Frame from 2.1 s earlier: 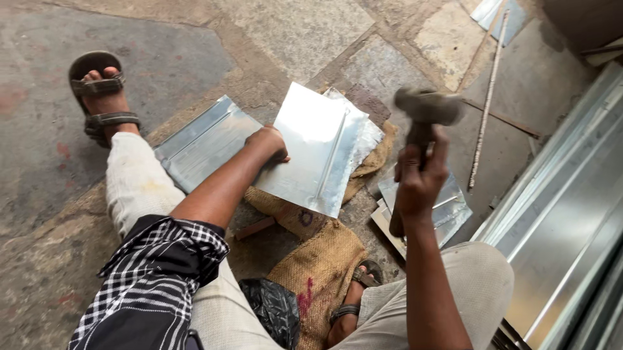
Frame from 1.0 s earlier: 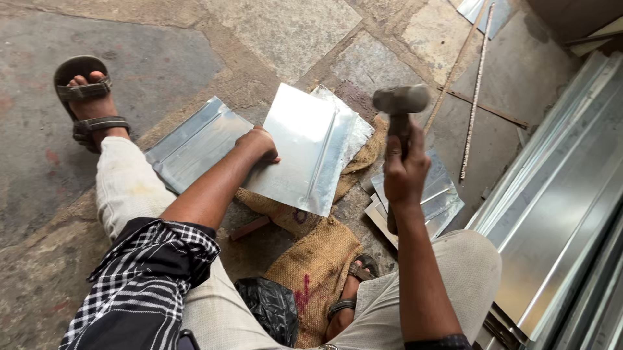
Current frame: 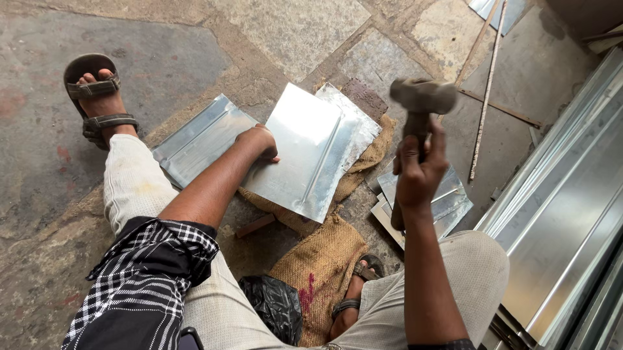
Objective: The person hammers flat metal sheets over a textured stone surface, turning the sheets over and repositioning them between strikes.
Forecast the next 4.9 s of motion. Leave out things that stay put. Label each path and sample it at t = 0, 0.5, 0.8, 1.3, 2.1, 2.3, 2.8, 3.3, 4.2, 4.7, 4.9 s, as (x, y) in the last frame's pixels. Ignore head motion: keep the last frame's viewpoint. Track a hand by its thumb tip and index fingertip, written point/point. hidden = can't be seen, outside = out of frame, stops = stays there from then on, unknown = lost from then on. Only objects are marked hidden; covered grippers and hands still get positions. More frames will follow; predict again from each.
hammer with wooden handle: (417, 131) (383, 142) (391, 136) (398, 139) (403, 120) (377, 134) (414, 139) (484, 166) (488, 178) (498, 181) (498, 181)
ribbed metal sheet: (298, 152) (298, 153) (297, 152) (295, 153) (296, 156) (295, 158) (296, 157) (299, 152) (301, 133) (233, 88) (215, 89)
left hand: (279, 155)/(256, 138) (277, 153)/(255, 140) (278, 154)/(255, 143) (276, 154)/(255, 145) (274, 153)/(253, 149) (274, 151)/(253, 149) (275, 140)/(257, 141) (274, 130)/(264, 129) (258, 100)/(257, 108) (191, 49)/(192, 57) (182, 56)/(180, 63)
right hand: (410, 136)/(417, 117) (378, 151)/(384, 134) (387, 139)/(391, 120) (395, 139)/(400, 124) (398, 126)/(403, 111) (372, 137)/(382, 124) (413, 141)/(420, 130) (487, 163)/(488, 149) (502, 166)/(493, 160) (512, 169)/(503, 163) (512, 170)/(502, 165)

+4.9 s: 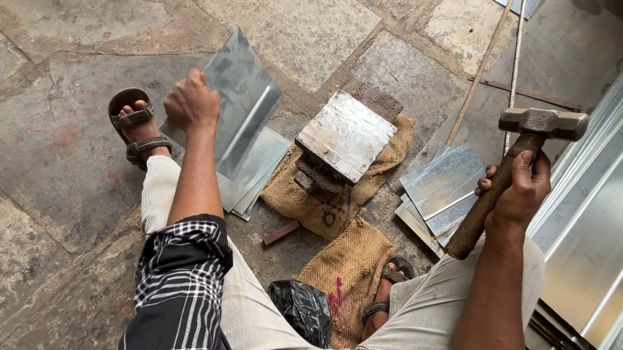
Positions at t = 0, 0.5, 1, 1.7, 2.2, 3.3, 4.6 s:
hammer with wooden handle: (515, 163) (516, 162) (513, 162) (525, 162) (536, 155) (558, 186) (508, 174)
ribbed metal sheet: (229, 102) (231, 130) (236, 135) (234, 149) (234, 149) (234, 149) (226, 153)
ribbed metal sheet: (444, 188) (444, 188) (444, 188) (444, 188) (444, 188) (451, 121) (407, 202)
left hand: (201, 77)/(200, 83) (210, 102)/(206, 108) (213, 105)/(210, 110) (258, 79)/(253, 68) (399, 176)/(381, 156) (388, 133)/(390, 140) (201, 148)/(203, 152)
right hand: (528, 150)/(519, 147) (530, 149)/(521, 144) (527, 147)/(517, 144) (547, 150)/(527, 153) (566, 147)/(536, 152) (603, 177)/(566, 174) (542, 164)/(511, 168)

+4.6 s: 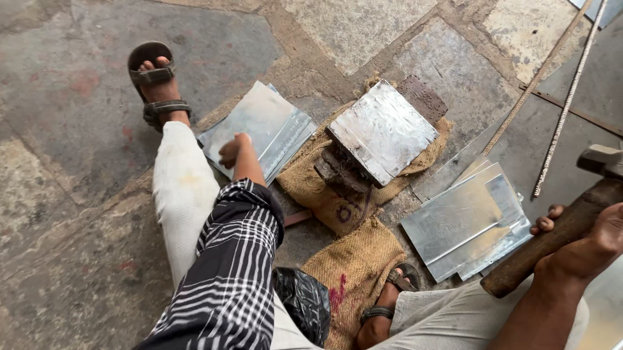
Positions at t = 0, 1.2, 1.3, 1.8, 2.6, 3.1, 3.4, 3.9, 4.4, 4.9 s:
hammer with wooden handle: (574, 219) (578, 218) (578, 215) (571, 214) (611, 229) (594, 239) (562, 240) (565, 215) (567, 209) (575, 220)
ribbed metal sheet: (255, 128) (259, 135) (261, 132) (256, 112) (475, 192) (464, 223) (459, 229) stops
ribbed metal sheet: hidden hidden hidden hidden (254, 138) (254, 138) (254, 138) (259, 130) (260, 130) (243, 40)
left hand: (229, 118)/(231, 123) (228, 146)/(224, 156) (229, 149)/(225, 160) (216, 108)/(200, 112) (439, 168)/(428, 159) (448, 258)/(440, 251) (390, 132)/(389, 137) (241, 119)/(242, 122) (239, 118)/(237, 118) (216, 37)/(218, 28)
right hand: outside/(577, 212) (622, 211)/(592, 203) (622, 209)/(589, 202) (616, 200)/(581, 198) outside outside/(598, 225) (615, 231)/(579, 223) (622, 215)/(579, 203) outside/(582, 202) outside/(588, 205)

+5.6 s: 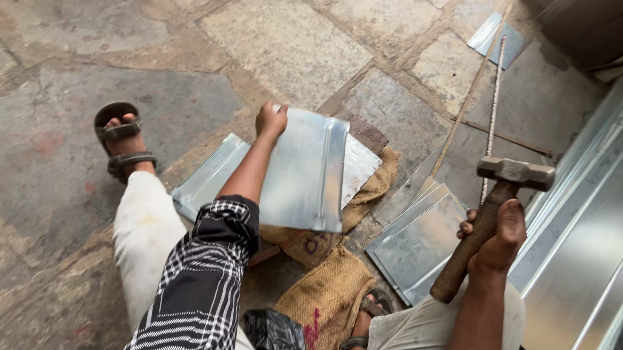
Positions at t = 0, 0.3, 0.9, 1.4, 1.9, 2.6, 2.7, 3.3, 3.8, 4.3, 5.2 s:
hammer with wooden handle: (492, 212) (481, 204) (444, 203) (375, 194) (374, 171) (381, 171) (392, 155) (373, 184) (369, 185) (395, 169) (366, 189)
ribbed metal sheet: (300, 170) (300, 174) (301, 180) (295, 189) (290, 190) (289, 185) (291, 186) (287, 184) (289, 181) (295, 177) (291, 172)
left hand: (287, 106)/(272, 104) (285, 120)/(270, 123) (280, 181)/(264, 183) (281, 179)/(261, 172) (281, 179)/(263, 167) (281, 173)/(263, 165) (281, 173)/(263, 164) (278, 171)/(260, 162) (280, 168)/(263, 162) (283, 166)/(265, 158) (279, 156)/(264, 153)
right hand: (516, 200)/(494, 201) (499, 191)/(481, 189) (443, 196)/(449, 182) (368, 194)/(377, 178) (370, 175)/(370, 157) (377, 172)/(385, 156) (387, 157)/(390, 137) (365, 188)/(374, 176) (363, 186)/(370, 173) (369, 174)/(379, 153) (357, 190)/(367, 176)

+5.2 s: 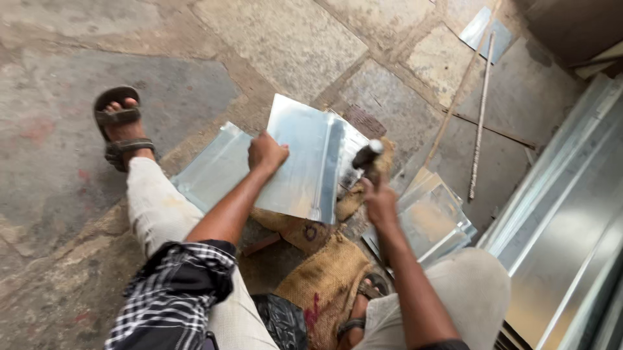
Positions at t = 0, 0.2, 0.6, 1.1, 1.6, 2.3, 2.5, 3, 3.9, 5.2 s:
hammer with wooden handle: (373, 177) (387, 167) (400, 165) (441, 151) (380, 180) (363, 186) (406, 165) (362, 182) (387, 171) (383, 182)
ribbed metal sheet: (298, 158) (296, 154) (299, 150) (299, 149) (297, 146) (296, 144) (296, 139) (294, 137) (291, 130) (289, 129)
left hand: (285, 143)/(269, 140) (285, 141)/(266, 138) (283, 139)/(263, 137) (284, 136)/(264, 133) (282, 135)/(261, 131) (290, 139)/(258, 127) (289, 138)/(258, 129) (286, 135)/(257, 129) (283, 130)/(254, 124) (280, 130)/(253, 125)
right hand: (364, 178)/(374, 165) (384, 167)/(387, 156) (368, 167)/(379, 150) (426, 165)/(438, 146) (371, 186)/(377, 179) (358, 192)/(365, 179) (402, 175)/(403, 164) (356, 193)/(360, 181) (382, 177)/(379, 172) (364, 184)/(371, 168)

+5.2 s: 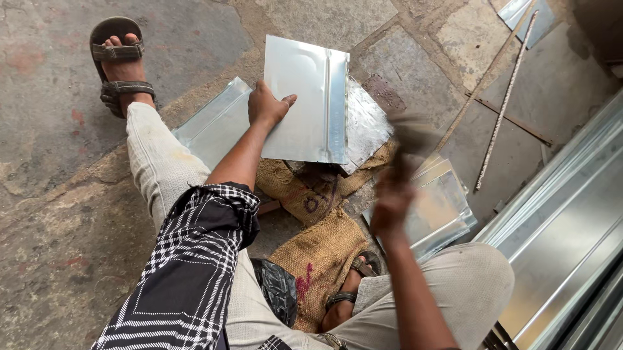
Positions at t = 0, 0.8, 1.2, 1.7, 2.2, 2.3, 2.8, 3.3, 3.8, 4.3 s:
hammer with wooden handle: (401, 165) (358, 160) (527, 103) (403, 151) (366, 160) (386, 155) (413, 151) (580, 88) (432, 136) (367, 153)
ribbed metal sheet: (305, 99) (304, 106) (309, 112) (307, 116) (306, 118) (307, 120) (307, 122) (308, 126) stops
left hand: (295, 99)/(267, 89) (296, 104)/(268, 92) (299, 108)/(272, 95) (299, 111)/(271, 98) (299, 113)/(270, 100) (298, 115)/(269, 100) (298, 116)/(269, 102) (300, 120)/(270, 104) stops
right hand: (381, 164)/(390, 149) (370, 167)/(374, 156) (492, 138)/(498, 123) (401, 161)/(398, 157) (369, 166)/(378, 155) (381, 165)/(386, 155) (377, 150)/(381, 145) (513, 127)/(502, 119) (430, 145)/(426, 143) (374, 157)/(378, 156)

